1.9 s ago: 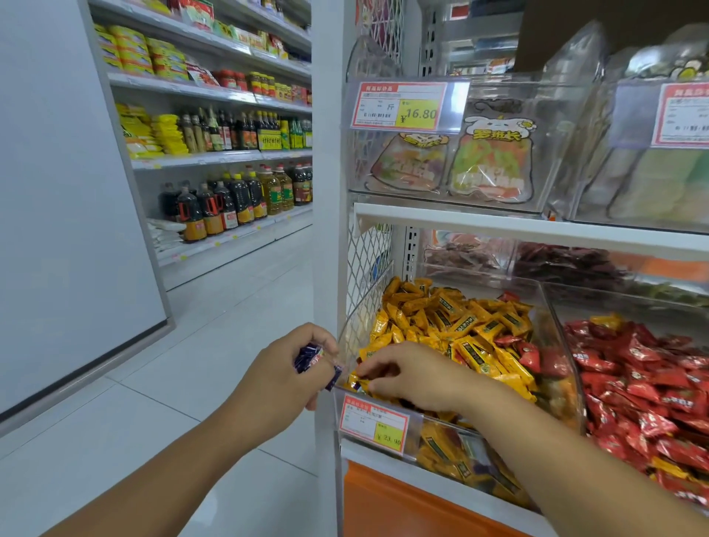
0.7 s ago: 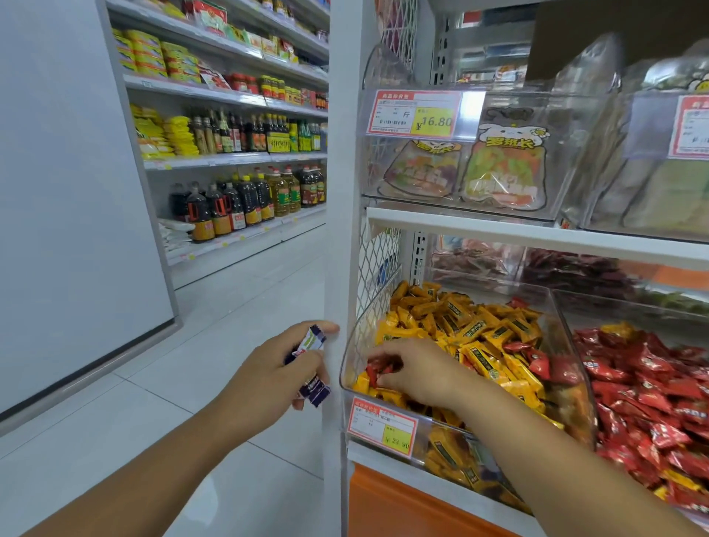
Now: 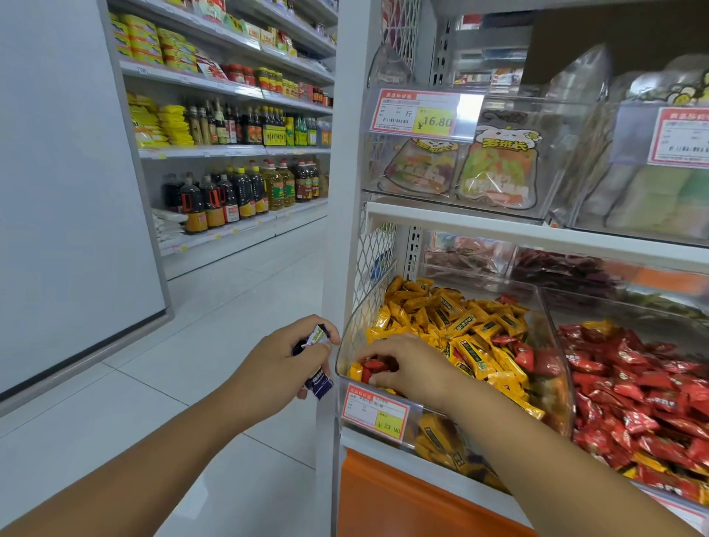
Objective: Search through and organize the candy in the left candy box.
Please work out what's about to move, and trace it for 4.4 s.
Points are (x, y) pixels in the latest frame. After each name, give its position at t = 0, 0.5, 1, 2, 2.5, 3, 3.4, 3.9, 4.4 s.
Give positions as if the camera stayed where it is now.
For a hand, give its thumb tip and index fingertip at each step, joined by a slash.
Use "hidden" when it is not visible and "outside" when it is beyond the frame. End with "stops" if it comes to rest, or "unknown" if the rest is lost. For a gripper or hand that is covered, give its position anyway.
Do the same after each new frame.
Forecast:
purple and white wrapped candies: (317, 359) (331, 367) (330, 366) outside hidden hidden hidden hidden hidden
purple and white wrapped candies: hidden hidden hidden hidden hidden hidden (461, 407) (483, 393) (503, 374)
red wrapped candy: (373, 365) (377, 372) (389, 365) hidden hidden hidden hidden hidden hidden
left hand: (325, 341)/(340, 341) (341, 349)/(356, 352) (341, 351)/(355, 351) outside outside (434, 371)/(440, 351) (417, 386)/(424, 366) (431, 387)/(441, 374) (465, 416)/(474, 416)
right hand: (366, 377)/(352, 358) (382, 369)/(366, 359) (387, 349)/(381, 351) outside outside (582, 333)/(564, 324) (474, 414)/(436, 393) (473, 380)/(470, 380) (498, 380)/(485, 363)

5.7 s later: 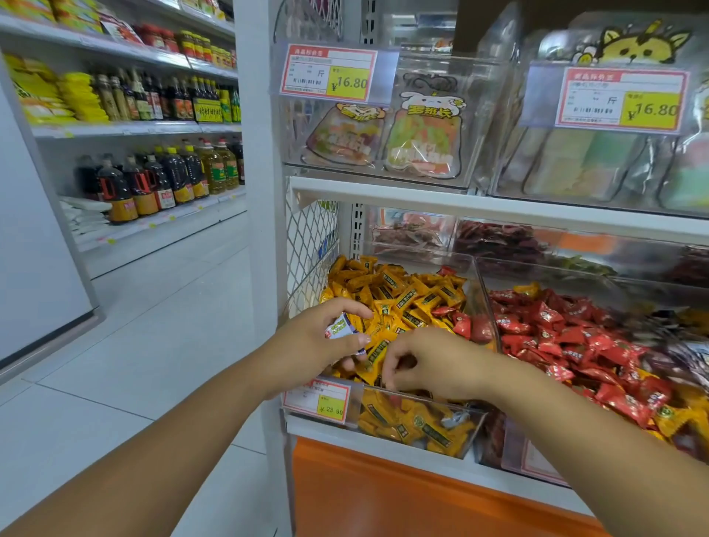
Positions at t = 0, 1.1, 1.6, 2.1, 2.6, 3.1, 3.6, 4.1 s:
purple and white wrapped candies: (343, 331) (365, 335) (381, 336) (374, 339) stops
red wrapped candy: (462, 326) (462, 326) (455, 317) (448, 309) (433, 309) (474, 279) hidden hidden
left hand: (368, 335)/(376, 313) (391, 342)/(400, 318) (414, 348)/(407, 311) (397, 342)/(398, 337) stops
right hand: (385, 378)/(383, 384) (467, 410)/(438, 403) (409, 352)/(400, 339) (460, 330)/(426, 309) (446, 324)/(420, 301) (471, 290)/(466, 272) (451, 267)/(436, 261) (451, 284)/(443, 276)

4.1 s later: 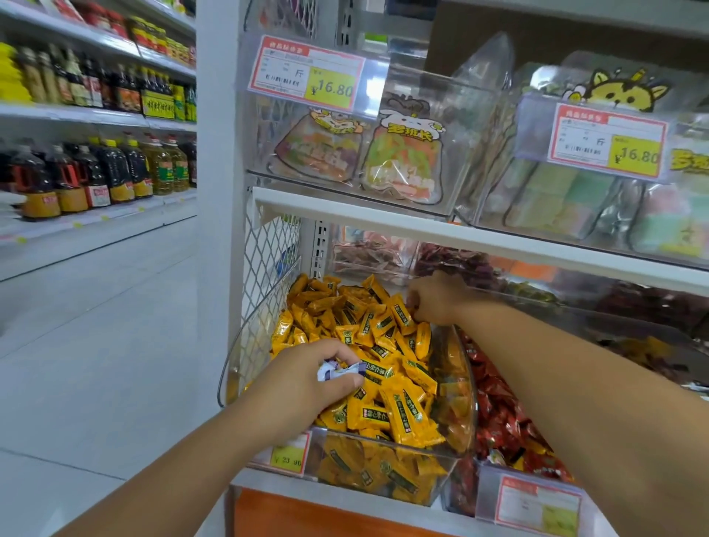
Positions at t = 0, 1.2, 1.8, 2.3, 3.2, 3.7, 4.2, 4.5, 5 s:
purple and white wrapped candies: (338, 371) (214, 388) (209, 384) (206, 387) (216, 386) (265, 390) (270, 385) (272, 383) (296, 341)
pile of yellow wrapped candies: (368, 363) (357, 361) (353, 365) (349, 374) (348, 373) (350, 367) (354, 369) (354, 360) (366, 373)
left hand: (364, 374)/(363, 371) (247, 391)/(245, 392) (240, 386)/(240, 388) (238, 389)/(237, 389) (247, 393)/(246, 394) (296, 403)/(300, 394) (300, 398)/(306, 390) (301, 395)/(304, 386) (321, 345)/(322, 339)
right hand: (417, 309)/(409, 301) (294, 417)/(263, 382) (274, 435)/(236, 415) (319, 363)/(298, 357) (327, 361)/(313, 338) (392, 437)/(317, 376) (367, 362)/(349, 349) (387, 431)/(336, 355) (371, 340)/(378, 332)

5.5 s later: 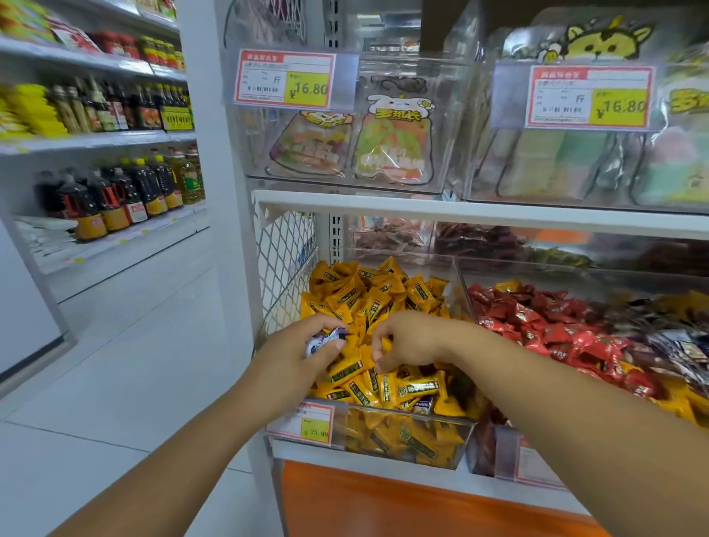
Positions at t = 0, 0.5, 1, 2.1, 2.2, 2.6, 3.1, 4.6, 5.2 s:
purple and white wrapped candies: (323, 340) (330, 341) (329, 343) (338, 344) (332, 341) (335, 338) (355, 335) (342, 338) (323, 330)
purple and white wrapped candy: (424, 404) (424, 404) (424, 404) (424, 404) (424, 404) (384, 348) (376, 339) hidden hidden
left hand: (343, 339)/(352, 331) (351, 339)/(358, 331) (348, 341)/(355, 334) (360, 345)/(365, 338) (354, 343)/(357, 340) (369, 341)/(355, 336) (380, 334)/(375, 341) (367, 339)/(368, 328) (338, 326)/(344, 313)
right hand: (371, 370)/(373, 359) (436, 364)/(422, 365) (435, 385)/(418, 376) (432, 340)/(431, 340) (417, 365)/(440, 359) (407, 334)/(408, 337) (434, 389)/(424, 385) (395, 318)/(393, 318) (402, 368)/(364, 327)

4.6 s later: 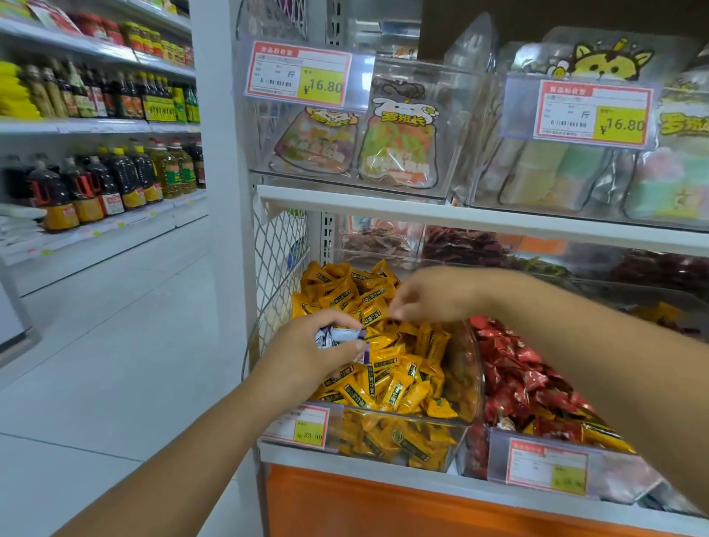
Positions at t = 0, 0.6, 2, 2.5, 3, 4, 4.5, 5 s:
purple and white wrapped candies: (339, 339) (320, 331) (321, 334) (318, 328) (312, 322) (296, 315) (300, 318) (306, 328)
left hand: (364, 341)/(365, 330) (335, 327)/(342, 314) (335, 328)/(342, 318) (333, 321)/(340, 310) (323, 317)/(331, 300) (307, 307)/(313, 290) (313, 310)/(320, 296) (320, 320)/(328, 305)
right hand: (390, 320)/(388, 321) (395, 370)/(357, 328) (397, 347)/(377, 300) (392, 336)/(367, 306) (397, 284)/(379, 276) (365, 330)/(335, 299) (392, 321)/(377, 303) (421, 309)/(405, 299)

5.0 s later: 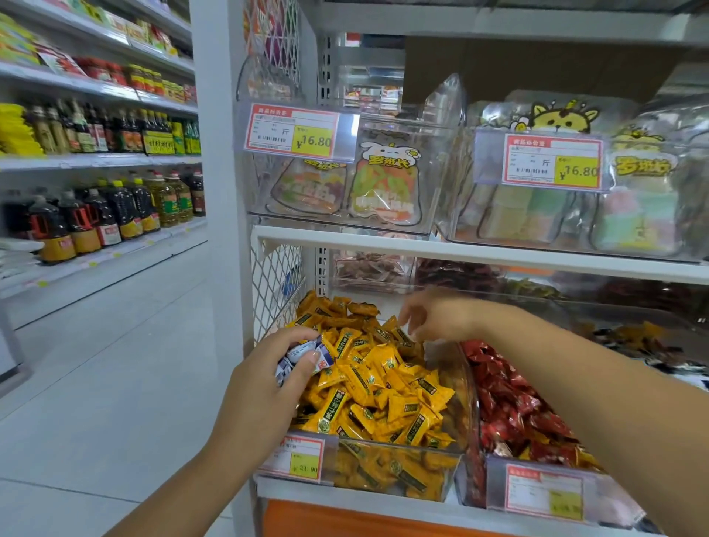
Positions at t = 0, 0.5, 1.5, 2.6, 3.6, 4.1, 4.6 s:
purple and white wrapped candies: (302, 359) (311, 369) (311, 349) (266, 369) (275, 373) (267, 381) (264, 383)
left hand: (315, 351)/(322, 336) (324, 369)/(332, 353) (323, 345)/(330, 328) (281, 364)/(289, 346) (292, 368)/(303, 357) (285, 377)/(296, 361) (281, 375)/(290, 359)
right hand: (414, 335)/(398, 325) (405, 393)/(382, 377) (434, 311)/(433, 301) (391, 359)/(380, 344) (306, 314)/(309, 319) (350, 347)/(322, 354) (303, 386)/(292, 363)

